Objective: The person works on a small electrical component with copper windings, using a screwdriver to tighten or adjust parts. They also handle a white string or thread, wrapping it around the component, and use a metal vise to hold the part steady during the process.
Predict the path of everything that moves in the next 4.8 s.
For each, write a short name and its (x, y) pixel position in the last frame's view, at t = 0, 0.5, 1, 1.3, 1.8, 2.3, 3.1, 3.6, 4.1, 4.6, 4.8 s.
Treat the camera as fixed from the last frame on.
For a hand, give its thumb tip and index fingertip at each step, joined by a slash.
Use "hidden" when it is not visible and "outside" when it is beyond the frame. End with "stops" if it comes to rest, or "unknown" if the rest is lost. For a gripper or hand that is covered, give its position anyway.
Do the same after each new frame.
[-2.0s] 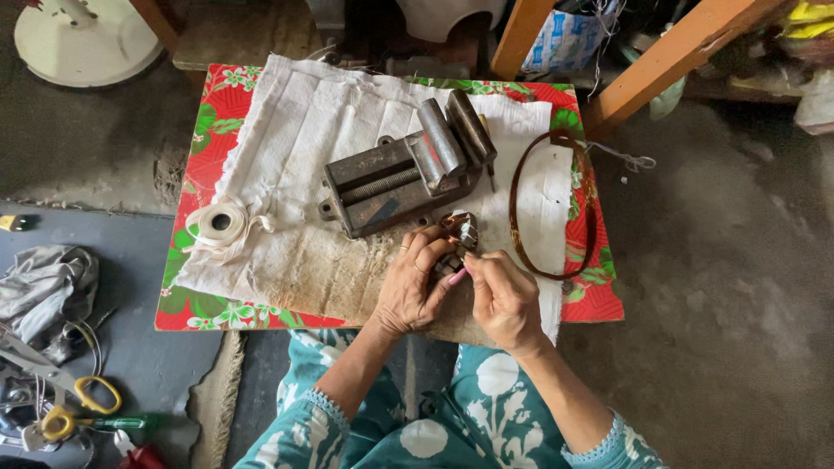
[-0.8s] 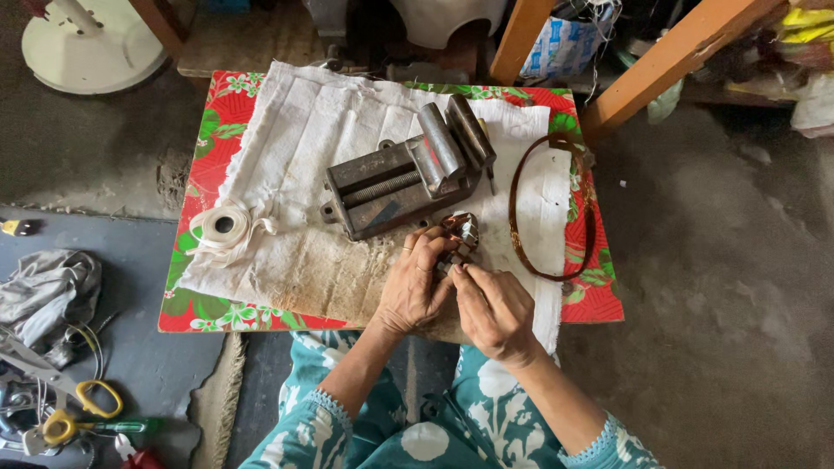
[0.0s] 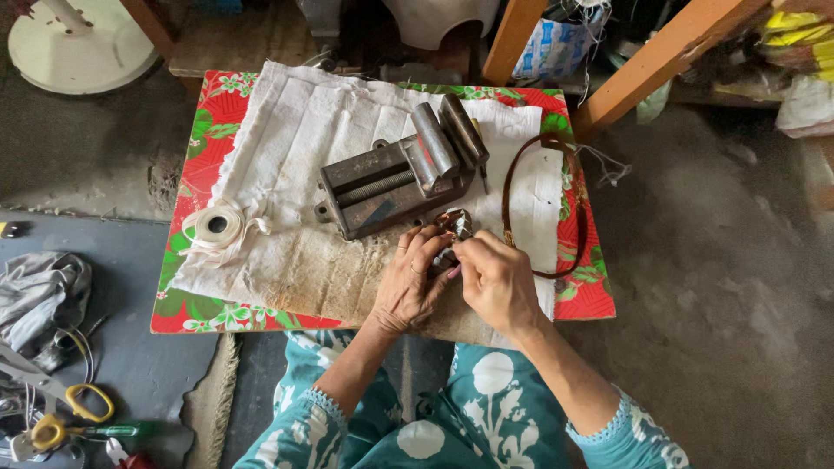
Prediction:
small white insulation strip: hidden (462, 251) (465, 256) (466, 258) (464, 244) (461, 243) (468, 253) (479, 242) (473, 230) stops
left hand: (454, 272)/(446, 234) (454, 269)/(449, 234) (456, 272)/(447, 232) (455, 274)/(448, 234) (457, 269)/(450, 234) (456, 269)/(450, 236) (455, 273)/(451, 236) (463, 259)/(456, 220) stops
right hand: (461, 254)/(457, 249) (469, 254)/(464, 246) (471, 261)/(469, 252) (472, 263)/(469, 253) (474, 244)/(468, 238) (470, 242)/(462, 237) (478, 258)/(473, 251) (489, 246)/(487, 240) (477, 236)/(480, 230) (478, 237)/(476, 229) (475, 245)/(471, 236)

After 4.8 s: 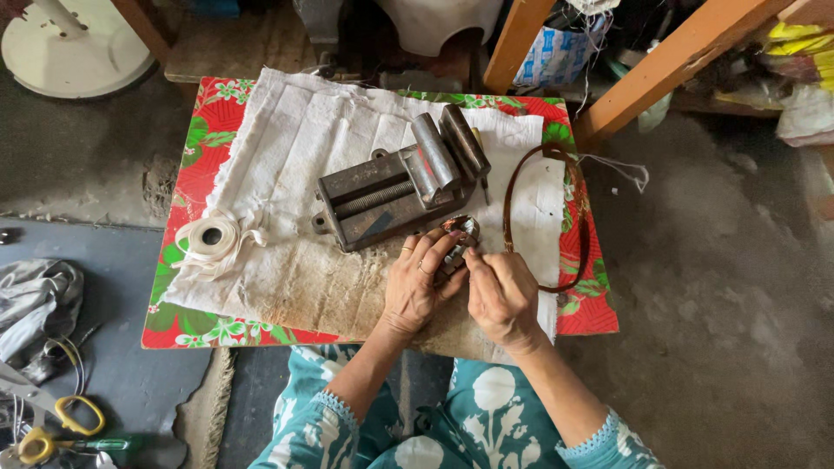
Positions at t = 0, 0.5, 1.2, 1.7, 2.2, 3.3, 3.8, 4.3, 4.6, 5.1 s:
small white insulation strip: (476, 247) (485, 249) (497, 251) (479, 250) (475, 256) (489, 246) (480, 245) (476, 247) (471, 248) hidden
right hand: (474, 260)/(470, 252) (477, 251)/(469, 243) (502, 253)/(495, 241) (475, 260)/(479, 248) (470, 260)/(469, 255) (488, 247)/(488, 222) (483, 245)/(484, 233) (478, 246)/(478, 235) (478, 247)/(479, 245) (477, 250)/(473, 248)

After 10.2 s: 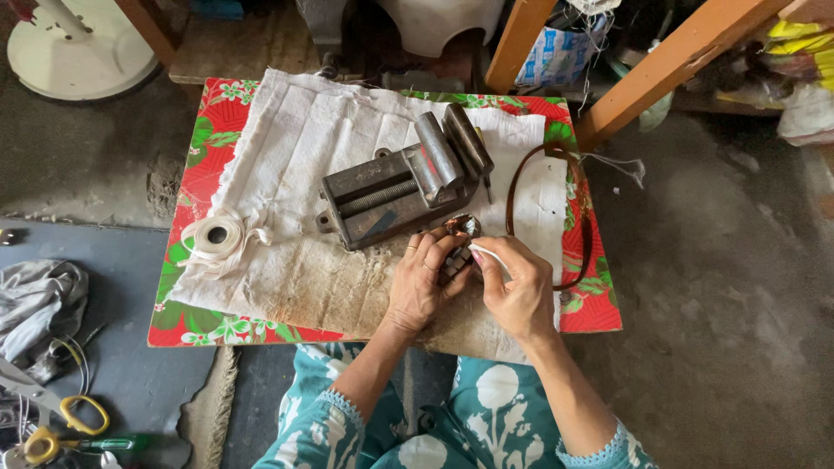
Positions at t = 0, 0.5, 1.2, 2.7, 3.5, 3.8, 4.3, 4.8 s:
small white insulation strip: (486, 254) (472, 248) (471, 222) (472, 253) (476, 254) hidden hidden hidden

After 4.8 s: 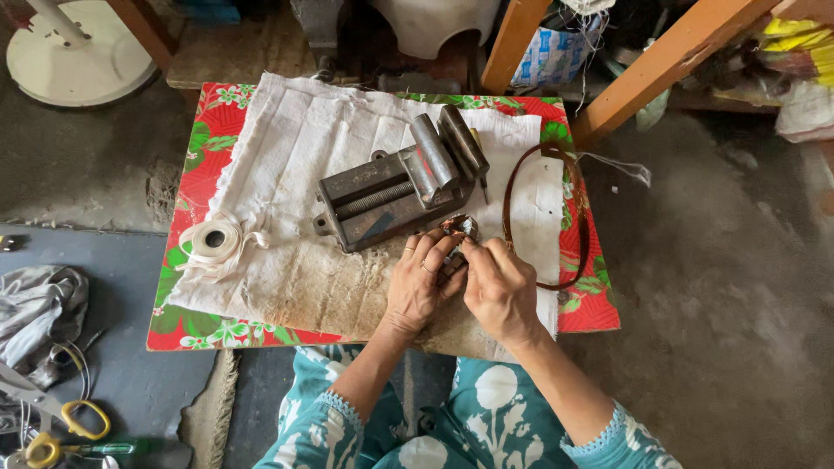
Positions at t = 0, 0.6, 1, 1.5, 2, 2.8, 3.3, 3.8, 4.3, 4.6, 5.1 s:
small white insulation strip: hidden (488, 256) (479, 244) (498, 246) (514, 249) hidden hidden hidden hidden (517, 260) (504, 245)
left hand: (465, 271)/(456, 234) (465, 266)/(458, 231) (464, 267)/(457, 231) (466, 267)/(459, 230) (464, 267)/(457, 231) (464, 271)/(456, 231) (463, 270)/(457, 231) (464, 274)/(456, 233) (463, 276)/(449, 218) (448, 268)/(436, 203) (477, 272)/(440, 207)
right hand: (475, 259)/(466, 244) (482, 251)/(480, 250) (477, 241)/(476, 239) (480, 250)/(469, 243) (507, 245)/(513, 230) (476, 261)/(480, 217) (473, 256)/(461, 228) (469, 263)/(462, 231) (508, 237)/(510, 207) (506, 262)/(521, 228) (501, 261)/(502, 251)

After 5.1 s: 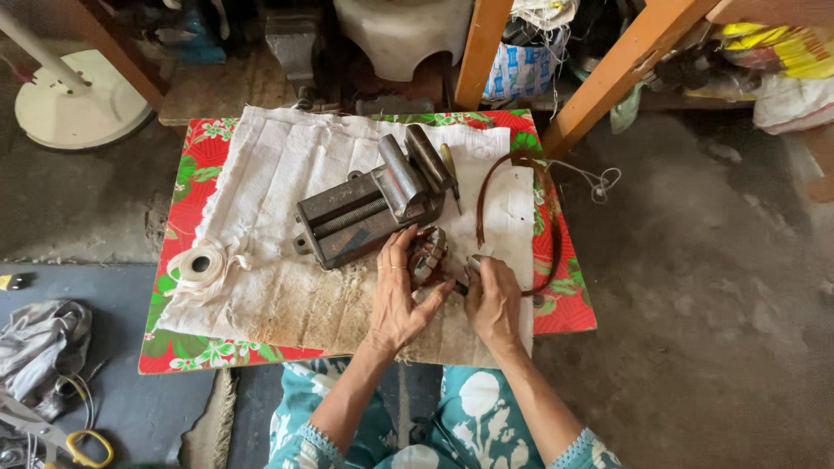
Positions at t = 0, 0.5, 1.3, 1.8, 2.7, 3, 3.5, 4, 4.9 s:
small white insulation strip: (477, 259) (482, 259) (481, 265) (487, 262) (498, 258) (484, 259) (473, 245) stops
left hand: (449, 286)/(409, 227) (410, 333)/(409, 220) (459, 318)/(399, 262) (448, 305)/(399, 234) (424, 264)/(405, 232) (427, 260)/(402, 230) stops
right hand: (476, 275)/(476, 265) (485, 276)/(484, 263) (484, 275)/(486, 262) (480, 280)/(480, 279) (497, 284)/(487, 253) (473, 269)/(477, 256) (452, 256)/(463, 245) (446, 251)/(461, 240) (452, 255)/(457, 242)

